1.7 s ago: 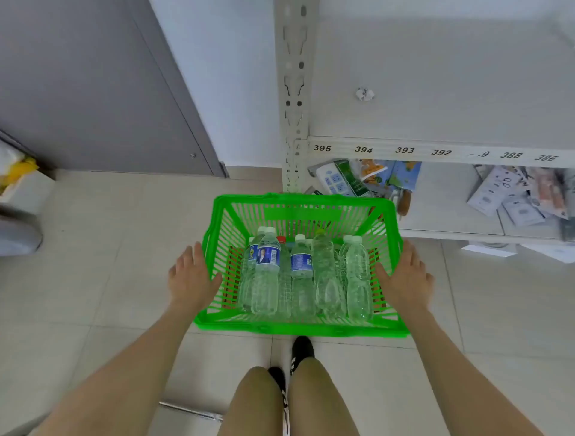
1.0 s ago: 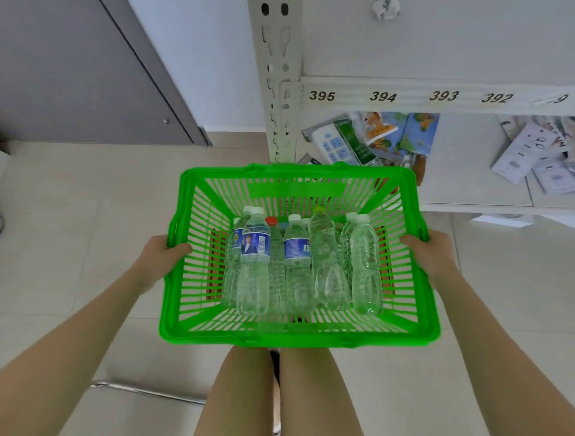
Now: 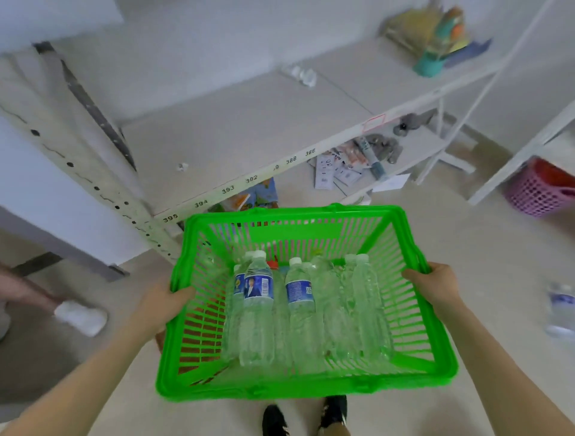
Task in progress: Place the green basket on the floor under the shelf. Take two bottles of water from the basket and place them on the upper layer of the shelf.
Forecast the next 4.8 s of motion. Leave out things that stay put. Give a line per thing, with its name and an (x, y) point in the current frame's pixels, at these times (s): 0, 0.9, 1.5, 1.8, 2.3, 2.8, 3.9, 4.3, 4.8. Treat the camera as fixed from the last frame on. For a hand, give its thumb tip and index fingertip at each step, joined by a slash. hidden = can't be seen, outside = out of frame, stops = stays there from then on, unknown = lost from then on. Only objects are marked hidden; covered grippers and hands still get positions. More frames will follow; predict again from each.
green plastic basket: (304, 303) (565, 280) outside outside (556, 222) (520, 236) (523, 233) (538, 221) (538, 221)
left hand: (198, 287)/(188, 293) (461, 212)/(456, 213) (548, 179)/(545, 179) (549, 169)/(538, 172) (505, 186)/(506, 185) (477, 205)/(479, 204) (480, 204)/(474, 199) (508, 209)/(501, 202) (518, 203)/(515, 191)
right hand: (403, 274)/(412, 280) outside outside outside outside (572, 265)/(572, 270) (564, 263)/(574, 271) outside (552, 220)/(571, 224)

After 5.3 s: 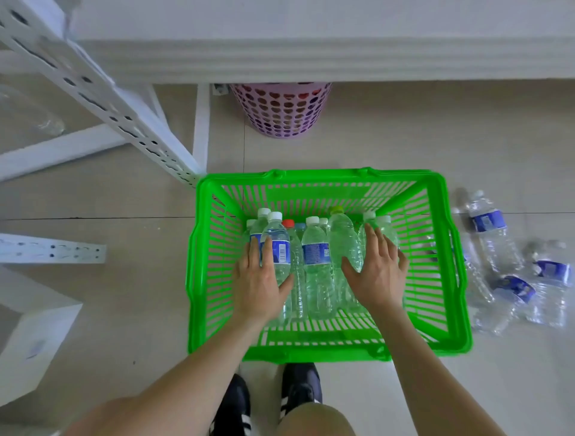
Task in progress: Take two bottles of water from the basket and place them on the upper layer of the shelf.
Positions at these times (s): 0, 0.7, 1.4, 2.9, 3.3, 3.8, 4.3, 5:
green-cap clear bottle: (345, 256) (348, 257) (355, 263) hidden hidden hidden hidden hidden
left hand: (294, 271)/(265, 237) (293, 267)/(272, 251) (293, 269)/(261, 229) unknown
right hand: (342, 259)/(369, 229) (329, 255)/(356, 240) (350, 264)/(358, 248) unknown

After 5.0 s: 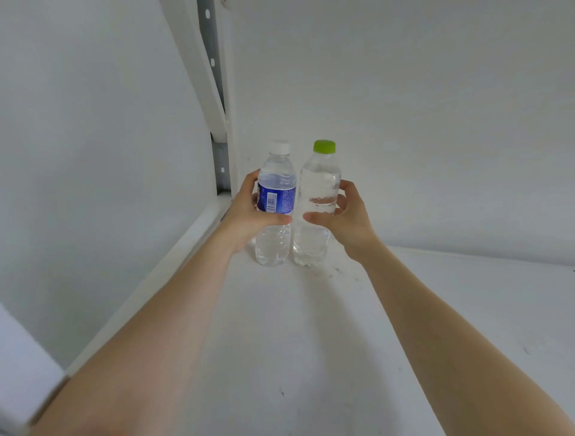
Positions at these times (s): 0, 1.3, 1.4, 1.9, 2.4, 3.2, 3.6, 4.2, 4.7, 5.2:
blue-label water bottle: (275, 206) (270, 195) stops
green-cap clear bottle: (316, 205) (303, 197) stops
left hand: (295, 221)/(271, 176) (270, 224)/(244, 184) (265, 242)/(242, 205) outside/(308, 391) outside outside outside outside outside outside
right hand: (304, 218)/(326, 189) (324, 227)/(344, 190) (337, 241)/(357, 202) outside/(468, 383) unknown

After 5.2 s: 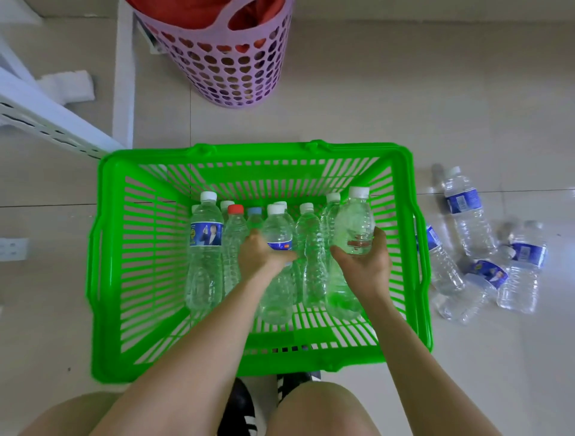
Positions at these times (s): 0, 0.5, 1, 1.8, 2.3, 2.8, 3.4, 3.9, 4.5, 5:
blue-label water bottle: (278, 263) (256, 264) hidden hidden hidden hidden hidden hidden hidden hidden
white-cap clear bottle: (350, 253) (366, 257) hidden hidden hidden hidden hidden hidden hidden hidden
left hand: (296, 252)/(268, 240) (281, 260)/(248, 231) unknown
right hand: (333, 249)/(363, 232) (338, 258)/(375, 230) unknown

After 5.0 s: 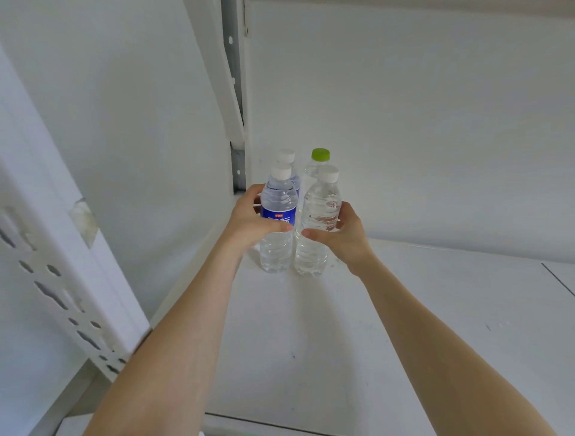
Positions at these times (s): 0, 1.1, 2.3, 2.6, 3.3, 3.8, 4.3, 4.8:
left hand: (293, 228)/(274, 192) (284, 391)/(276, 333) unknown
right hand: (303, 233)/(324, 210) (380, 396)/(399, 343) unknown

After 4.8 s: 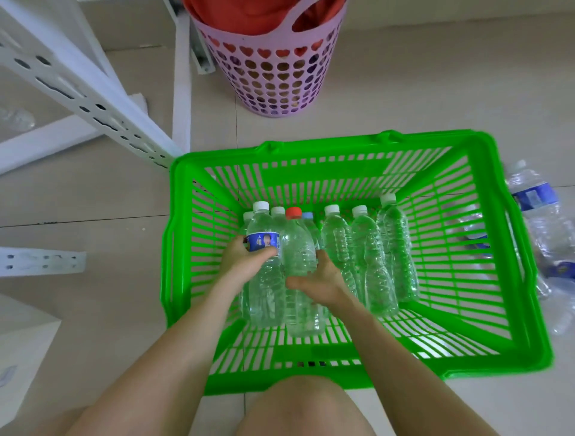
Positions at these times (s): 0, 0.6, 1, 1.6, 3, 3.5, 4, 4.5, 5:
blue-label water bottle: (264, 263) (251, 280) (158, 322) hidden hidden hidden hidden hidden hidden
red-cap clear bottle: (300, 271) (302, 274) (356, 272) hidden hidden hidden hidden hidden hidden
left hand: (278, 250)/(264, 246) (270, 261)/(257, 239) (199, 293)/(191, 229) unknown
right hand: (284, 282)/(312, 250) (283, 295)/(310, 245) (316, 363)/(315, 232) unknown

